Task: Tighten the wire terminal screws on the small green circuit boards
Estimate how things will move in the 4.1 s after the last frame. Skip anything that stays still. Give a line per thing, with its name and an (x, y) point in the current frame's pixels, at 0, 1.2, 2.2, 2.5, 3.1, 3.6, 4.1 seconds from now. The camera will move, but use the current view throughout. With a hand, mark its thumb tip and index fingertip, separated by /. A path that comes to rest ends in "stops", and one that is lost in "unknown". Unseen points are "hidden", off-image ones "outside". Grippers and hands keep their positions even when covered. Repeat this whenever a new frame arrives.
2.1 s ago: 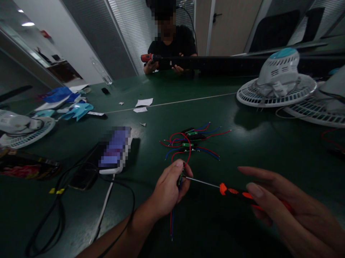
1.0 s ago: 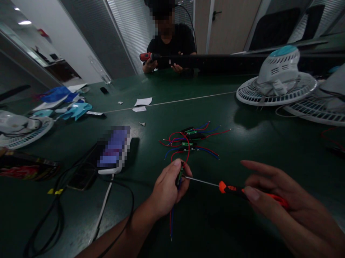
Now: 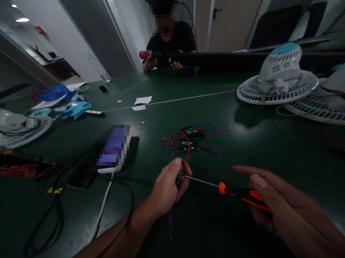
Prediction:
orange and black screwdriver: (236, 191) (235, 194) (236, 191) (235, 190) (232, 187) (237, 184) (235, 183)
left hand: (180, 157)/(191, 174) (179, 157)/(191, 174) (179, 160)/(190, 176) (181, 165)/(188, 176) (182, 171)/(189, 175) (187, 183)/(189, 185) (187, 179)/(191, 183)
right hand: (250, 175)/(233, 172) (247, 175)/(232, 168) (248, 175)/(233, 167) (242, 177)/(233, 167) (241, 174)/(233, 165) (242, 171)/(235, 163) (238, 171)/(230, 169)

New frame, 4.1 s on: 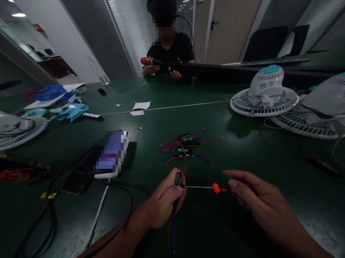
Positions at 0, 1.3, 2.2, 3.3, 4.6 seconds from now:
orange and black screwdriver: (225, 189) (228, 190) (227, 186) (225, 181) hidden
small green circuit board with red and blue wires: (178, 182) (180, 174) stops
left hand: (182, 185)/(185, 189) (185, 177)/(189, 172) (182, 177)/(188, 177) (185, 178)/(189, 177) (187, 178)/(189, 178)
right hand: (228, 178)/(221, 176) (231, 188)/(224, 190) (240, 174)/(226, 178) (232, 173)/(227, 168) unknown

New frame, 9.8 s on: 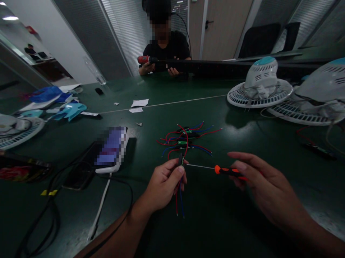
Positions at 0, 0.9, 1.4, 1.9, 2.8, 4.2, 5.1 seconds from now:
right hand: (234, 159)/(225, 156) (232, 163)/(228, 155) (229, 162)/(227, 155) (229, 163)/(226, 154) (231, 160)/(225, 156) (230, 161)/(225, 157) (228, 165)/(223, 170)

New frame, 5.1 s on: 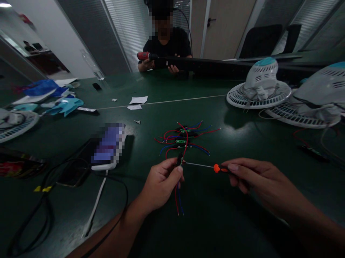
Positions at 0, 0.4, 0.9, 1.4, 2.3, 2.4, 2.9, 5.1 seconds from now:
orange and black screwdriver: (223, 169) (220, 167) (212, 172) (209, 173) (205, 176) (209, 171) (215, 166) (219, 167)
small green circuit board with red and blue wires: (180, 161) (174, 161) (173, 158) (174, 159) (176, 157) (176, 155) (177, 154) (178, 152)
left hand: (182, 167)/(185, 169) (174, 163)/(177, 158) (172, 160)/(175, 157) (172, 162)/(177, 157) (172, 160)/(177, 155) (170, 157)/(174, 152) (173, 159)/(174, 153) (198, 176)/(203, 169)
right hand: (225, 165)/(220, 170) (222, 165)/(215, 166) (216, 175)/(205, 172) (212, 178)/(201, 171) (209, 180)/(199, 171) (212, 176)/(201, 169) (219, 170)/(209, 165) (197, 171)/(206, 184)

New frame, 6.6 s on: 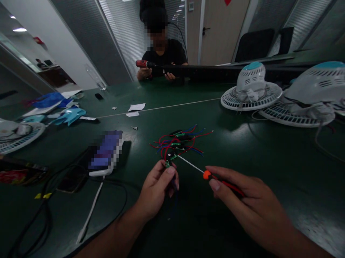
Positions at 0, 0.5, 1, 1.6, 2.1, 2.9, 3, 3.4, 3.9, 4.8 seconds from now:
orange and black screwdriver: (211, 177) (213, 177) (213, 183) (212, 183) (210, 184) (213, 185) (213, 186) (211, 186) (209, 186) (207, 180)
left hand: (174, 166)/(176, 169) (171, 165)/(179, 164) (173, 165)/(177, 155) (173, 166)/(177, 156) (173, 165)/(177, 155) (176, 172)/(182, 167) (175, 172)/(181, 166) (176, 173)/(181, 165) (176, 171)/(180, 177) (173, 168)/(176, 177)
right hand: (211, 180)/(200, 172) (214, 179)/(203, 173) (214, 183)/(199, 180) (214, 188)/(201, 178) (212, 185)/(197, 181) (214, 184)/(205, 194) (214, 184)/(202, 188) (212, 178)/(207, 190) (212, 188)/(203, 193) (210, 175)/(206, 171)

